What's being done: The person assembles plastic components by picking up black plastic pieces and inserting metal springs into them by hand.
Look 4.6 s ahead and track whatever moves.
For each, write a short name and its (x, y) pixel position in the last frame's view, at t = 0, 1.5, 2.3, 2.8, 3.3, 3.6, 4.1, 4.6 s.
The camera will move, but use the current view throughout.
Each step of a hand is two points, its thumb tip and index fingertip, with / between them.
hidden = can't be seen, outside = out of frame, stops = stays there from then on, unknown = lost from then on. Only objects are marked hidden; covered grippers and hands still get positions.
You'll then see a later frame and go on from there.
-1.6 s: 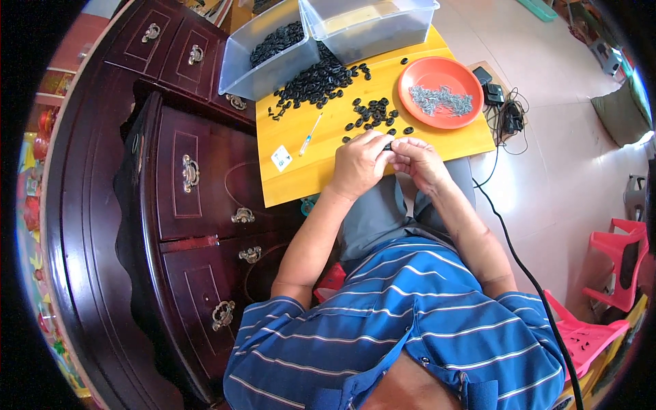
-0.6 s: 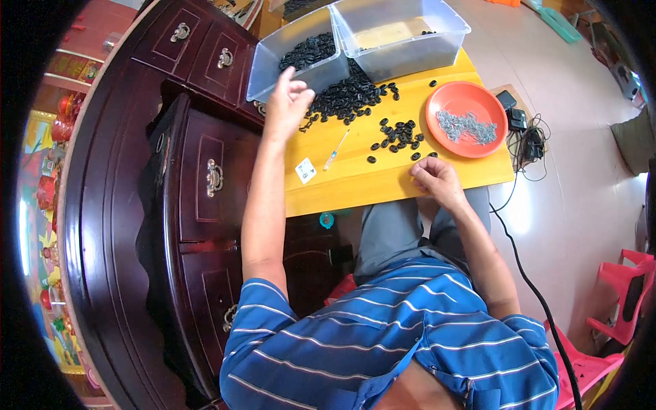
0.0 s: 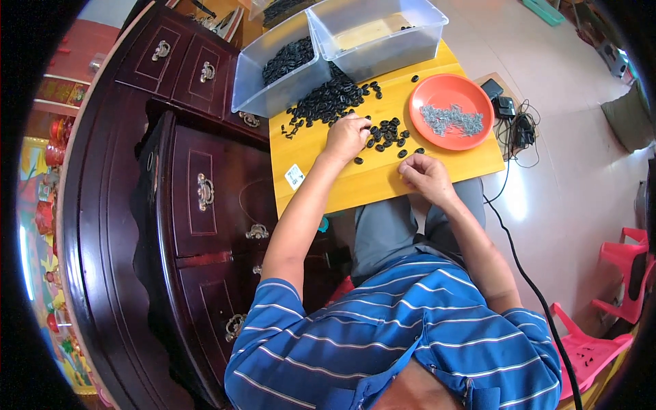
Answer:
small metal spring: hidden hidden hidden hidden (410, 180) (384, 171) (390, 170) (393, 168)
left hand: (368, 130)/(369, 125) (455, 132)/(454, 130) (451, 132)/(452, 129) (427, 178)/(426, 173) (403, 184)/(403, 181) (381, 173)/(381, 173) (385, 172)/(386, 173) (386, 170)/(387, 169)
right hand: (402, 168)/(403, 172) (448, 169)/(443, 167) (454, 165)/(448, 166) (434, 175)/(430, 180) (414, 178)/(412, 184) (409, 164)/(406, 167) (404, 163)/(403, 160) (403, 164)/(402, 161)

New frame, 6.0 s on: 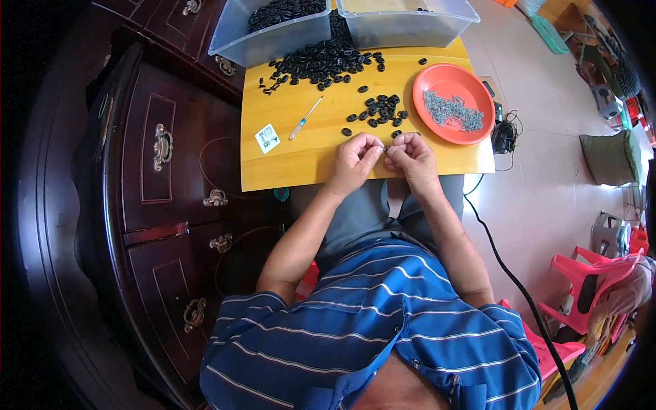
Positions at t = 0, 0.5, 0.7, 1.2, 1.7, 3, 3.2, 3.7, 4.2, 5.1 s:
black oval plastic piece: (346, 132) (346, 132) (347, 132) (359, 135) (368, 138) (352, 137) (352, 133) (356, 141) (355, 145) (375, 147)
left hand: (379, 148)/(380, 148) (352, 138)/(354, 127) (347, 135)/(350, 122) (358, 138)/(360, 137) (368, 143)/(371, 132) (357, 140)/(356, 134) (357, 137)/(355, 132) (357, 145)/(358, 135) (358, 152)/(358, 139) (376, 156)/(375, 141)
right hand: (391, 149)/(396, 144) (394, 146)/(395, 141) (394, 144)/(393, 139) (395, 146)/(392, 141) (394, 147)/(392, 142) (384, 145)/(382, 141) (385, 144)/(383, 141) (384, 145)/(382, 142) (382, 147)/(378, 143) (391, 148)/(391, 143)

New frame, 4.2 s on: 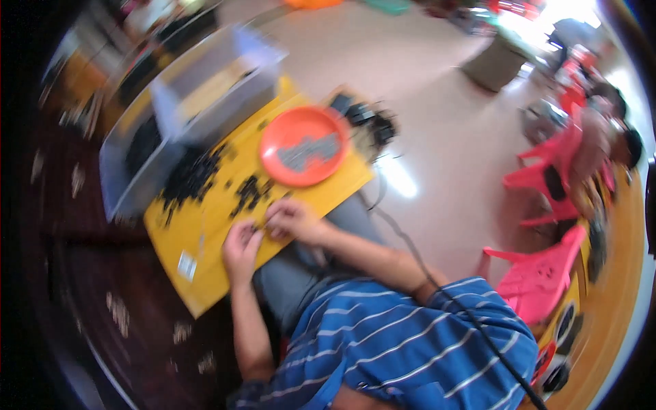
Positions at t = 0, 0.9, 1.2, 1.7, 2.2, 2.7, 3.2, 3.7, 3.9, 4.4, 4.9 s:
black oval plastic piece: (253, 230) (267, 222) (269, 223) (273, 225) (274, 230) (277, 217) (281, 213) stops
left hand: (258, 233)/(253, 223) (273, 229)/(265, 218) (274, 230)/(266, 218) (277, 231)/(271, 220) (277, 237)/(274, 226) (284, 223)/(270, 205) (285, 216)/(279, 208) (286, 216)/(280, 207) (285, 215)/(280, 204) (276, 215)/(276, 205) (277, 214)/(277, 203)
right hand: (272, 219)/(269, 217) (280, 215)/(278, 212) (279, 215)/(277, 212) (278, 220)/(276, 216) (278, 226)/(276, 225) (282, 212)/(280, 214) (288, 203)/(285, 207) (287, 202)/(285, 208) (286, 202)/(283, 209) (283, 211)/(282, 211) (285, 208)/(283, 205)

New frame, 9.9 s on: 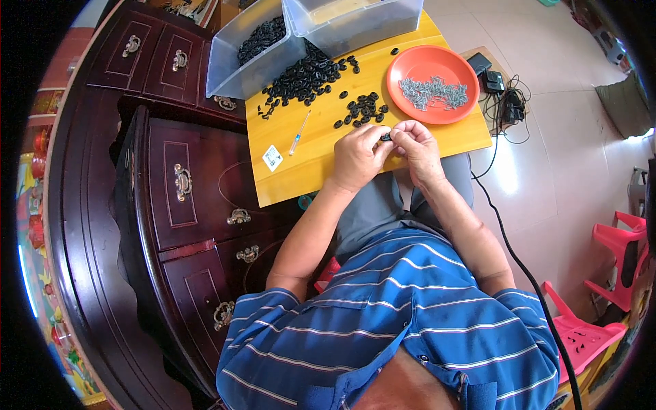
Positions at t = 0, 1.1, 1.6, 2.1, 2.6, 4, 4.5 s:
left hand: (391, 142)/(389, 132) (318, 101)/(318, 93) (347, 109)/(351, 104) (348, 106)/(345, 97) (347, 101)/(343, 93) (356, 102)/(357, 94) (355, 105)/(351, 103)
right hand: (394, 132)/(397, 129) (387, 142)/(389, 143) stops

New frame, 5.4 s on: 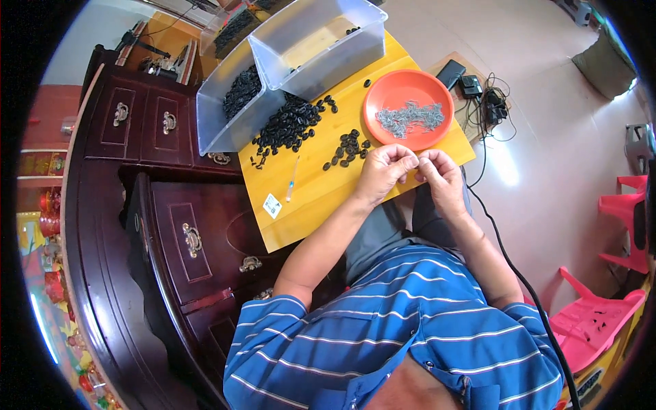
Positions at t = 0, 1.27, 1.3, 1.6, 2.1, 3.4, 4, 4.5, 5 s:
left hand: (415, 160)/(414, 160) (418, 130)/(416, 127) (420, 130)/(418, 128) (423, 129)/(420, 126) (419, 129)/(417, 128) (381, 192)/(380, 191) (368, 190)/(366, 191) (356, 187)/(358, 190) (355, 191)/(357, 192)
right hand: (422, 161)/(420, 161) (409, 167)/(405, 164) (409, 167)/(405, 164) unknown

